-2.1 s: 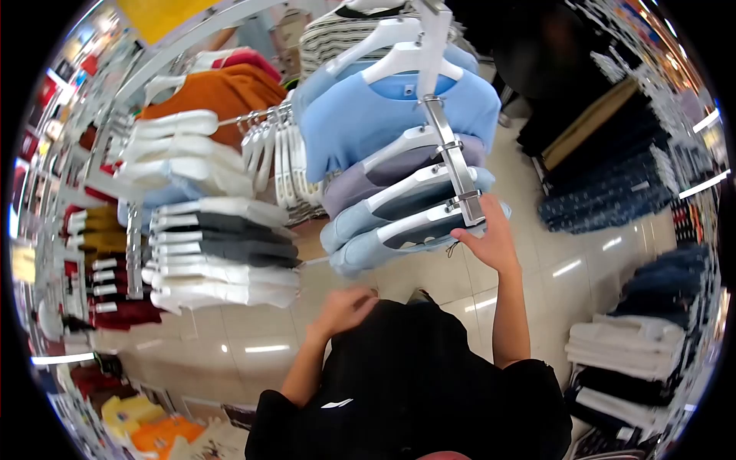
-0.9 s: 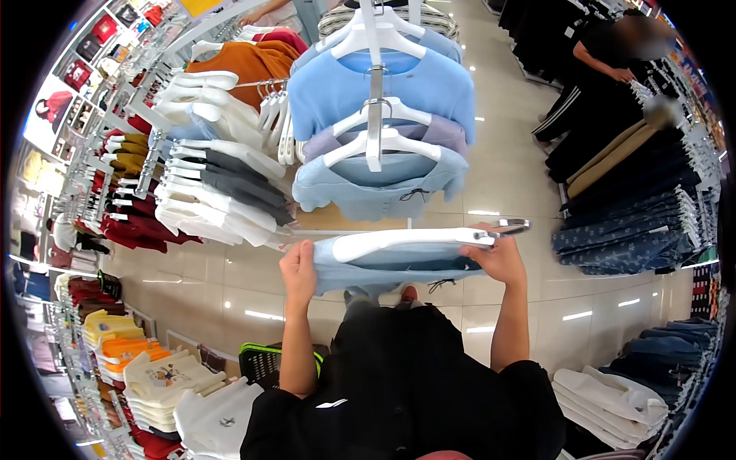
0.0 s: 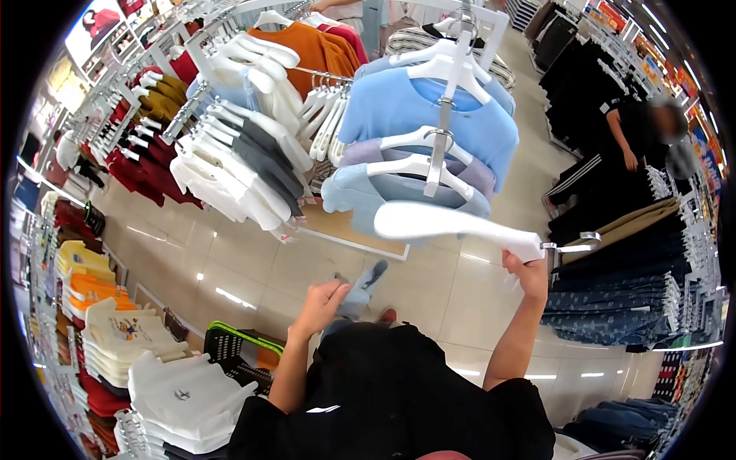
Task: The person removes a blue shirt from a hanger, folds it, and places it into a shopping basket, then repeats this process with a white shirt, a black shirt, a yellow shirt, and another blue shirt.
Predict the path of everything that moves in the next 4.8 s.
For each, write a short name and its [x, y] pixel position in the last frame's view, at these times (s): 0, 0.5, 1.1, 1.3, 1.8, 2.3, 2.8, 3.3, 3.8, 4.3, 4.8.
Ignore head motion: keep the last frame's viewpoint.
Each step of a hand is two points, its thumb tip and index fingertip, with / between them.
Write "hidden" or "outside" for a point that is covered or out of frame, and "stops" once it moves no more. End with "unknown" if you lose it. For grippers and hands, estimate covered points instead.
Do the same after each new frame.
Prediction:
light blue knit shirt: [360, 294] [360, 307] [337, 302] [330, 296] [297, 295] [251, 290] [186, 276] [180, 304] [180, 297] [162, 288] [153, 266]
white plastic hanger: [506, 238] [423, 202] [432, 195] [422, 198] [422, 198] [422, 198] [422, 198] [422, 198] hidden hidden hidden
left hand: [348, 286]/[342, 293] [348, 295]/[343, 300] [331, 295]/[325, 302] [324, 294]/[318, 300] [288, 296]/[283, 298] [179, 285]/[184, 294] [140, 306]/[146, 317] [188, 370]/[182, 357] [181, 355]/[183, 352] [161, 324]/[166, 322] [152, 266]/[154, 267]
right hand: [501, 256]/[503, 244] [434, 218]/[442, 211] [445, 209]/[452, 196] [470, 241]/[475, 236] [361, 294]/[345, 257] [329, 268]/[323, 264] [234, 210]/[230, 217] [205, 233]/[210, 236] [186, 235]/[192, 237] [159, 247]/[163, 257] [150, 264]/[154, 267]

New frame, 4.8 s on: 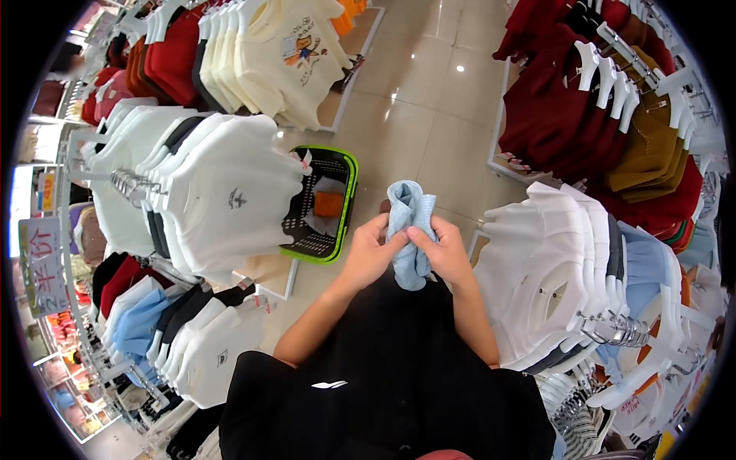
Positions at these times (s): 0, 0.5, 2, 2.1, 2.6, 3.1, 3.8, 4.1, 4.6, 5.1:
light blue knit shirt: [409, 230] [383, 168] [315, 66] [310, 50] [306, 26] [268, 36] [281, 60] [301, 68] [339, 89] [354, 115]
left hand: [408, 233]/[409, 225] [374, 172]/[385, 180] [284, 74]/[291, 59] [275, 68]/[283, 53] [271, 52]/[271, 42] [226, 82]/[226, 65] [232, 103]/[229, 91] [253, 127]/[251, 119] [289, 125]/[314, 133] [350, 138]/[362, 124]
right hand: [411, 230]/[408, 224] [378, 200]/[387, 178] [347, 55]/[336, 52] [342, 32]/[331, 28] [333, 3]/outside [307, 0]/outside [324, 14]/[307, 12] [355, 22]/[330, 25] [406, 38]/[383, 48] [362, 59]/[366, 71]

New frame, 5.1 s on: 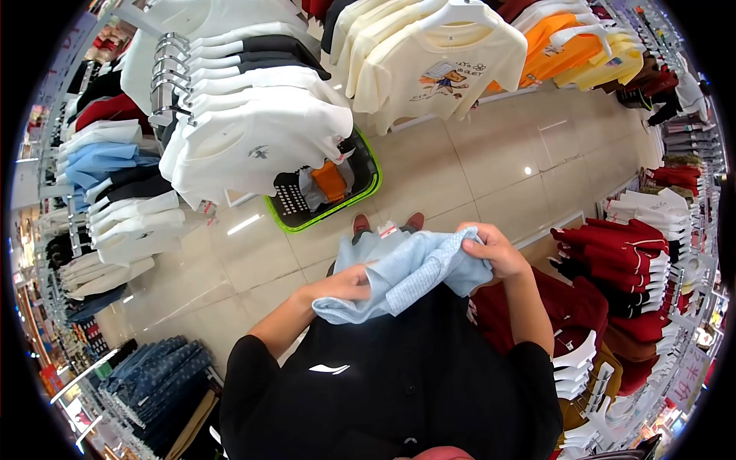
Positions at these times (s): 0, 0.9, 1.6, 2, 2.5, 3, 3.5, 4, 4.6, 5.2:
light blue knit shirt: [403, 274] [390, 274] [382, 260] [373, 243] [371, 243] [366, 243] [364, 244] [364, 232] [366, 213] [376, 226]
left hand: [379, 294]/[400, 274] [388, 326]/[431, 312] [316, 318]/[356, 279] [337, 253]/[349, 248] [336, 252]/[349, 247] [339, 259]/[335, 238] [331, 288]/[352, 255] [333, 254]/[337, 244] [320, 200]/[339, 199] [355, 225]/[357, 214]
right hand: [463, 244]/[453, 247] [420, 261]/[401, 241] [395, 259]/[381, 248] [389, 232]/[383, 230] [415, 239]/[401, 242] [394, 251]/[401, 219] [407, 252]/[389, 232] [400, 238]/[395, 219] [395, 183]/[386, 186] [397, 221]/[395, 208]

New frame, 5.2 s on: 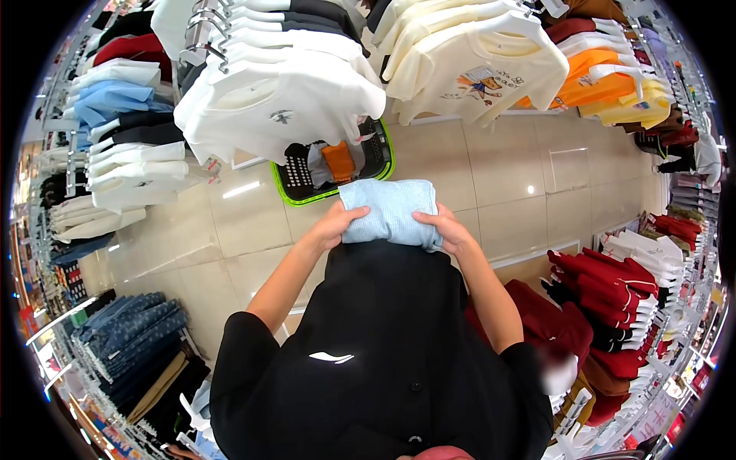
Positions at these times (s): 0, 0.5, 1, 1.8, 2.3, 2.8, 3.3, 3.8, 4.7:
light blue knit shirt: [390, 214] [398, 232] [430, 211] [413, 189] [398, 199] [401, 199] [369, 201] [310, 211] [323, 173]
left hand: [370, 209]/[372, 198] [375, 231]/[381, 231] [352, 196]/[349, 195] [399, 167]/[427, 166] [390, 177]/[399, 178] [399, 180]/[397, 179] [374, 194]/[367, 181] [294, 198]/[310, 196] [365, 273]/[363, 278]
right hand: [414, 213]/[412, 199] [428, 232]/[440, 202] [456, 202]/[446, 186] [440, 200]/[439, 178] [428, 202]/[443, 181] [411, 199]/[408, 189] [376, 199]/[376, 187] [329, 204]/[327, 199] [331, 160]/[328, 164]

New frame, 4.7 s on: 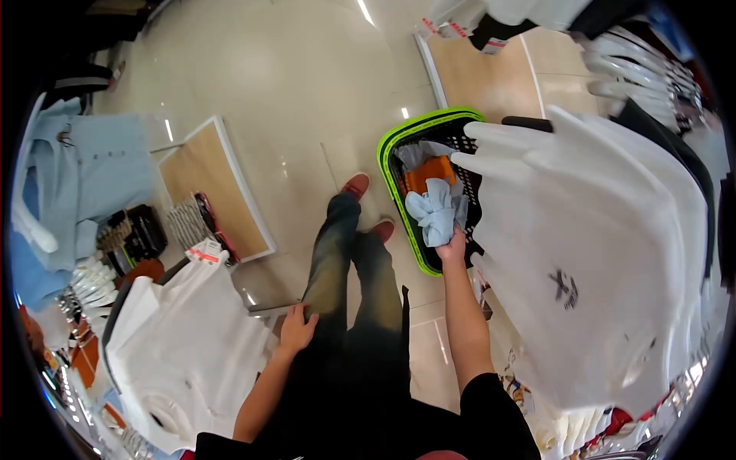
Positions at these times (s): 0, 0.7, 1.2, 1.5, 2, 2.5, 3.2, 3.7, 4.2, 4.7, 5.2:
light blue knit shirt: [435, 212] [430, 181] [431, 180] [431, 180] [431, 180] [431, 180] [431, 180] [431, 180] hidden hidden hidden
left hand: [316, 317]/[306, 307] [311, 278]/[307, 284] [320, 284]/[315, 290] [324, 305]/[319, 300] [349, 271]/[339, 264] [334, 239]/[331, 231] [381, 249]/[377, 242] [392, 304]/[392, 296] [417, 353]/[419, 342] [415, 388]/[416, 381] [434, 389]/[435, 382]
right hand: [451, 220]/[445, 210] [434, 185]/[432, 185] [444, 209]/[441, 210] [436, 251]/[433, 253] [442, 336]/[440, 335] [390, 323]/[388, 318] [339, 334]/[337, 328] [357, 361]/[356, 354] [335, 376]/[333, 371] [326, 360]/[321, 352] [380, 407]/[377, 402]

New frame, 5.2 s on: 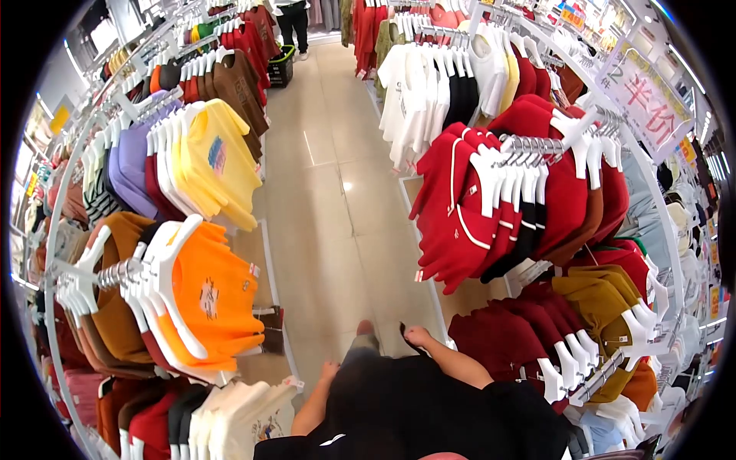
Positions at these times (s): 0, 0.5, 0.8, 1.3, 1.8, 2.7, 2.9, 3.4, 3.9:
white T-shirt with black lettering: [396, 98] [396, 98] [396, 98] [402, 100] [404, 103] [397, 95] [373, 95] [348, 100] [344, 93]
white plastic hanger: hidden hidden hidden [413, 60] [412, 57] [385, 35] [366, 33] [358, 30] [348, 28]
left hand: [339, 362]/[337, 364] [326, 337]/[325, 340] [316, 319]/[316, 323] [301, 247]/[299, 254] [301, 218]/[301, 223] [320, 108]/[323, 112] [335, 48]/[341, 47] [340, 46]/[342, 48] [334, 42]/[333, 43]
right hand: [403, 335]/[406, 338] [377, 255]/[375, 256] [396, 159]/[395, 156] [412, 86]/[426, 76] [407, 78]/[418, 72] [386, 45]/[388, 41] [368, 41]/[368, 36] [350, 41]/[353, 35] [346, 35]/[346, 31]

